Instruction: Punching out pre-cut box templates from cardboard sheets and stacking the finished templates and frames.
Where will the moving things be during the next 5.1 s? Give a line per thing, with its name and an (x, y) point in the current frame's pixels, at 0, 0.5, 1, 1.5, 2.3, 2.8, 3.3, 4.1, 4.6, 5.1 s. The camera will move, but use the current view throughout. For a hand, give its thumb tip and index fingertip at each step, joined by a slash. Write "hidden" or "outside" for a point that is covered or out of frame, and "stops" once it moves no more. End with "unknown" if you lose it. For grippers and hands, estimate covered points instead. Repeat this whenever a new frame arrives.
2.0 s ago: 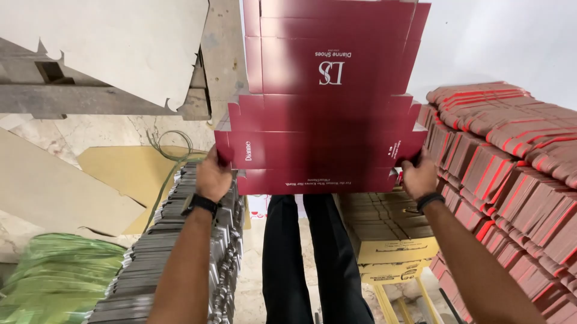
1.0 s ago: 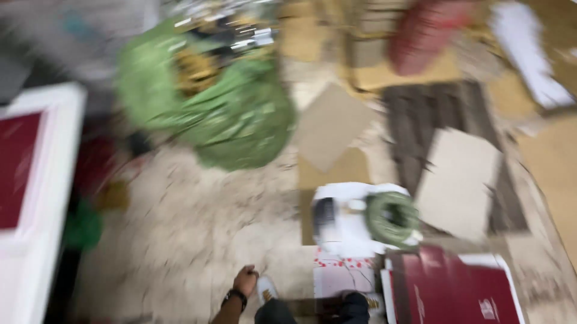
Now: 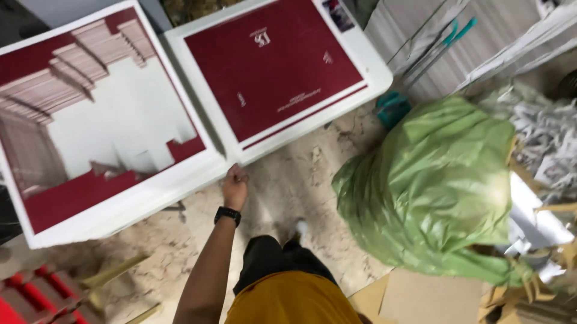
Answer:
maroon pre-cut sheets with white border: (273, 65) (277, 70) (272, 78) (270, 75) (270, 78) (272, 71) (271, 72) (273, 72) (273, 76) (281, 85)
left hand: (245, 175)/(238, 166) (253, 145)/(239, 141) (246, 146)/(234, 151) (259, 132)/(248, 151) (250, 137)/(251, 145) (255, 136)/(254, 147) (254, 131)/(254, 142) (246, 127)/(239, 131) (249, 134)/(241, 136) (261, 146)/(256, 148)

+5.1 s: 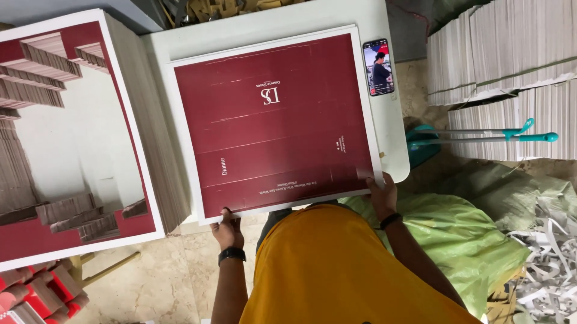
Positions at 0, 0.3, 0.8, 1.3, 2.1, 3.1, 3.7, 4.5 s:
left hand: (224, 209)/(218, 208) (227, 209)/(225, 209) (219, 222)/(200, 210) (215, 218)/(208, 209) (218, 218)/(207, 209) (215, 225)/(208, 216) (213, 226)/(206, 216) (214, 216)/(212, 222)
right hand: (368, 176)/(375, 172) (369, 173)/(381, 167) (370, 188)/(384, 165) (366, 187)/(378, 171) (363, 174)/(378, 166) (371, 172)/(384, 164) stops

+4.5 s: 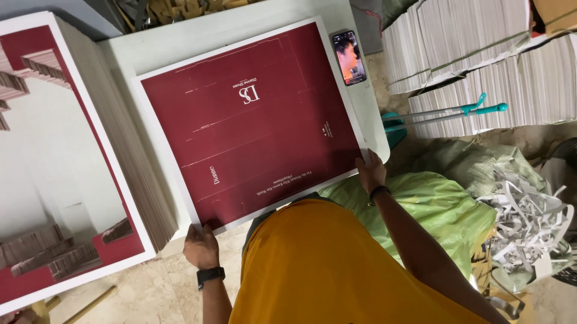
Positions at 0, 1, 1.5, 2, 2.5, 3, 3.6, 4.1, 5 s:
maroon pre-cut sheets with white border: (257, 124) (258, 123) (263, 123) (268, 132) (262, 139) (269, 140) (268, 142) (266, 136) (270, 134)
left hand: (206, 226)/(204, 233) (206, 225)/(211, 211) (216, 226)/(211, 225) (224, 238)/(223, 239) (287, 208)/(286, 211) (289, 204)/(280, 210) (292, 209)/(288, 214) (346, 183)/(335, 159) (355, 180)/(338, 136)
right hand: (358, 160)/(369, 150) (360, 161)/(366, 153) (367, 148)/(374, 145) (367, 142)/(362, 139) (369, 155)/(373, 147) (305, 202)/(277, 168) (303, 179)/(295, 164) (376, 163)/(364, 173) (377, 166)/(363, 177)

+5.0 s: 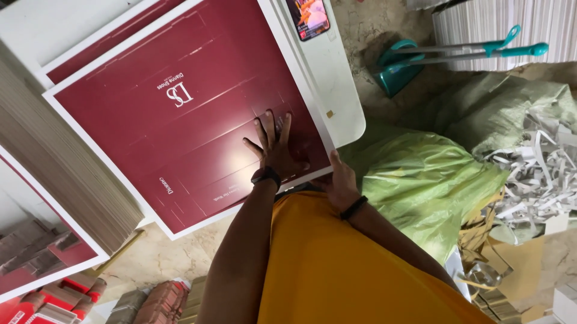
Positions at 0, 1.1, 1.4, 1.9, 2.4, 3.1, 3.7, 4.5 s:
maroon pre-cut sheets with white border: (198, 121) (199, 125) (198, 120) (197, 124) (192, 120) (192, 119) (189, 112) (207, 117)
left hand: (309, 165)/(286, 114) (303, 161)/(284, 114) (303, 164)/(284, 114) (309, 169)/(284, 112) (286, 145)/(272, 109) (274, 100)/(217, 60) (279, 99)/(219, 59) (224, 119)/(182, 96)
right hand: (335, 148)/(323, 158) (305, 160)/(327, 164) (322, 163)/(327, 161) (314, 159)/(323, 158) (283, 62)/(294, 61) (272, 65)/(285, 56) (264, 64)/(272, 51) (285, 67)/(290, 61)

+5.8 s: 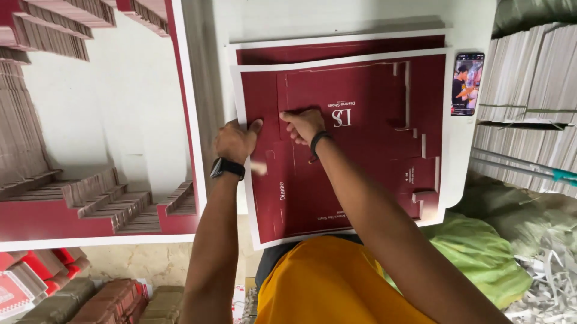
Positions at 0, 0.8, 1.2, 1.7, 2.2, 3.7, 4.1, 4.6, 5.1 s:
left hand: (262, 126)/(244, 129) (251, 166)/(245, 162) (253, 178)/(242, 170) (265, 191)/(245, 188) (269, 203)/(249, 209) (284, 227)/(259, 228) (271, 225)/(259, 227) (267, 227)/(263, 237) (273, 227)/(262, 235)
right hand: (281, 118)/(288, 133) (269, 174)/(280, 185) (273, 176)/(281, 185) (269, 203)/(284, 211) (275, 199)/(287, 212) (288, 235)/(303, 237) (282, 232)/(298, 236) (288, 232)/(296, 232) (285, 233)/(296, 228)

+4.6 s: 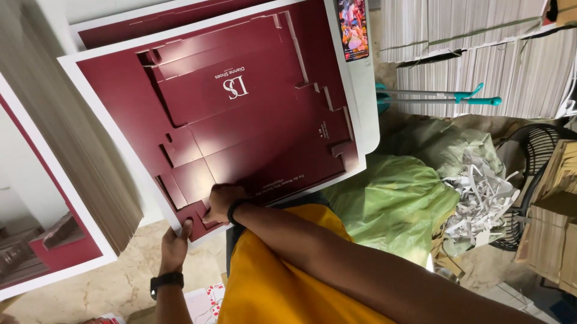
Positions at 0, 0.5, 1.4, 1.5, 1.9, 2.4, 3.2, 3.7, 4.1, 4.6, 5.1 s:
maroon pre-cut sheets with white border: (242, 119) (242, 120) (249, 120) (245, 117) (246, 119) (245, 118) (243, 116) (245, 120) (253, 120) (267, 124) (266, 125)
left hand: (190, 220)/(190, 231) (196, 219)/(190, 230) (211, 225)/(203, 228) (215, 223)/(205, 229) (190, 213)/(183, 217) (150, 149)/(156, 157) (158, 165)/(164, 174) (143, 178)/(158, 187) (147, 174)/(157, 177) (159, 173)/(157, 183) (144, 167)/(147, 176)
right hand: (202, 219)/(213, 217) (200, 221)/(215, 212) (209, 219)/(216, 220) (212, 217)/(217, 216) (220, 194)/(237, 197) (204, 155)/(221, 165) (202, 154)/(217, 165) (214, 154)/(222, 160) (342, 152)/(366, 121) (358, 163)/(372, 120) (368, 153)/(370, 129)

